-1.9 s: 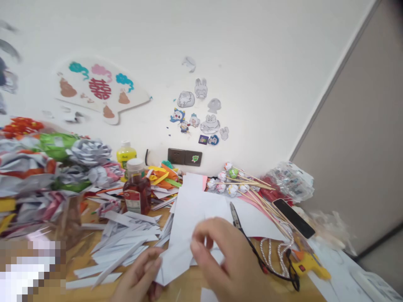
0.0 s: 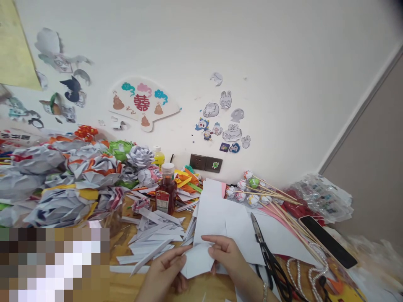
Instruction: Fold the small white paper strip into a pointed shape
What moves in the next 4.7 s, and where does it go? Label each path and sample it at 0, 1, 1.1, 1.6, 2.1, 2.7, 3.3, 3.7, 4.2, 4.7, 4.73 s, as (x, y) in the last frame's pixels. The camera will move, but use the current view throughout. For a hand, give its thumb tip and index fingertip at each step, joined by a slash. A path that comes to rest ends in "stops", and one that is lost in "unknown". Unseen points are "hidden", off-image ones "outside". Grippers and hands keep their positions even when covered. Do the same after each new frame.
small folded white paper: (198, 261) (195, 268) (196, 267) (198, 274) (199, 274) (200, 272) (201, 270) (200, 270) (200, 272) (198, 268) (198, 269)
left hand: (188, 253)/(193, 249) (196, 262)/(192, 264) (196, 263)/(192, 264) (198, 264)/(196, 274) (197, 263)/(196, 274) (196, 263)/(196, 272) (195, 262)/(195, 271) (194, 262)/(195, 272) (195, 262)/(196, 270) (190, 251)/(191, 252) (191, 252)/(191, 253)
right hand: (206, 250)/(199, 241) (201, 259)/(197, 256) (201, 260)/(197, 260) (200, 262)/(197, 263) (200, 260)/(199, 265) (206, 258)/(198, 257) (209, 252)/(202, 246) (211, 252)/(204, 245) (207, 252)/(205, 247) stops

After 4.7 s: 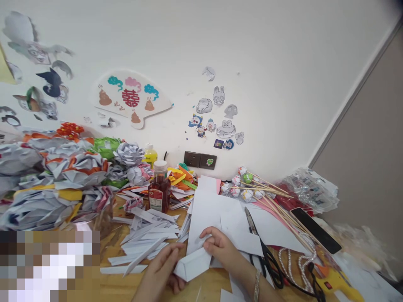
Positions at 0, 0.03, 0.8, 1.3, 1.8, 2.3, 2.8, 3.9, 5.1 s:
small folded white paper: (193, 264) (193, 264) (189, 248) (188, 251) (188, 249) (188, 250) (190, 248) (191, 248) (188, 259)
left hand: (185, 248)/(186, 249) (186, 248)/(186, 249) (183, 246)/(181, 244) (185, 248)/(184, 245) (185, 251)/(185, 247) (186, 249)/(182, 247) (188, 249)/(184, 250) (191, 258)/(187, 255) (196, 262)/(191, 270)
right hand: (203, 245)/(201, 240) (203, 245)/(201, 240) (200, 254)/(200, 248) (200, 258)/(199, 247) (201, 251)/(200, 248) (200, 250)/(200, 244) (202, 245)/(204, 249) (203, 242)/(207, 244) (194, 255)/(198, 252)

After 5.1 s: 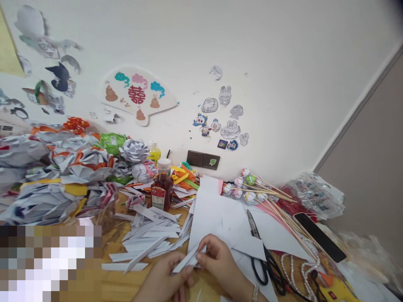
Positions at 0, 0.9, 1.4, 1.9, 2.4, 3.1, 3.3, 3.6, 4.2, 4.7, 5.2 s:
small folded white paper: (189, 259) (191, 259) (194, 254) stops
right hand: (195, 256)/(199, 253) (199, 250)/(203, 246) (203, 245)/(207, 241) (203, 245)/(207, 241) (204, 246)/(207, 241) (204, 246)/(206, 242) (204, 246)/(207, 241) (205, 247)/(207, 241) (204, 246)/(207, 241) (204, 245)/(207, 241) (203, 242)/(208, 240)

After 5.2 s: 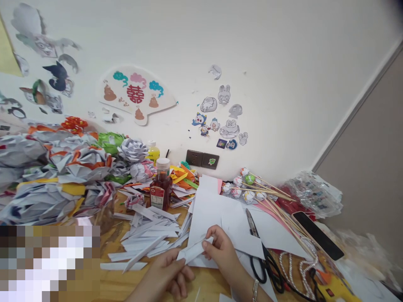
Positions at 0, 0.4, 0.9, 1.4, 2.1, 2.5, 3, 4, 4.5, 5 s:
left hand: (192, 256)/(189, 266) (196, 258)/(189, 268) (196, 261)/(189, 270) stops
right hand: (202, 242)/(207, 239) (200, 247)/(204, 244) (200, 246)/(204, 241) (203, 242)/(207, 237) (204, 243)/(207, 238) (204, 242)/(207, 238) (202, 242)/(207, 238) (193, 261)/(197, 239) (192, 261)/(195, 243) (200, 247)/(194, 245)

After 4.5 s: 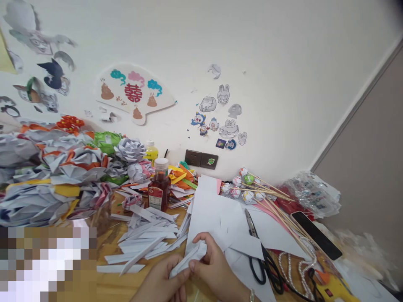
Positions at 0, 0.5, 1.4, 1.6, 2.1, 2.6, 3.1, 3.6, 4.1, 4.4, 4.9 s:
left hand: (195, 263)/(188, 275) (196, 264)/(189, 275) (194, 268)/(191, 268) (194, 270)/(192, 269) (192, 260)/(190, 273) (192, 260)/(190, 272) (192, 259)/(190, 260) (195, 265)/(189, 269) (190, 257)/(188, 262) (191, 260)/(189, 268) (190, 256)/(186, 266)
right hand: (191, 262)/(194, 244) (198, 249)/(193, 246) (200, 245)/(196, 239) (201, 245)/(196, 239) (199, 247)/(194, 240) (198, 250)/(193, 247) (197, 251)/(194, 252) (192, 259)/(195, 262) (194, 260)/(194, 258) (194, 263)/(196, 264) (191, 263)/(192, 264)

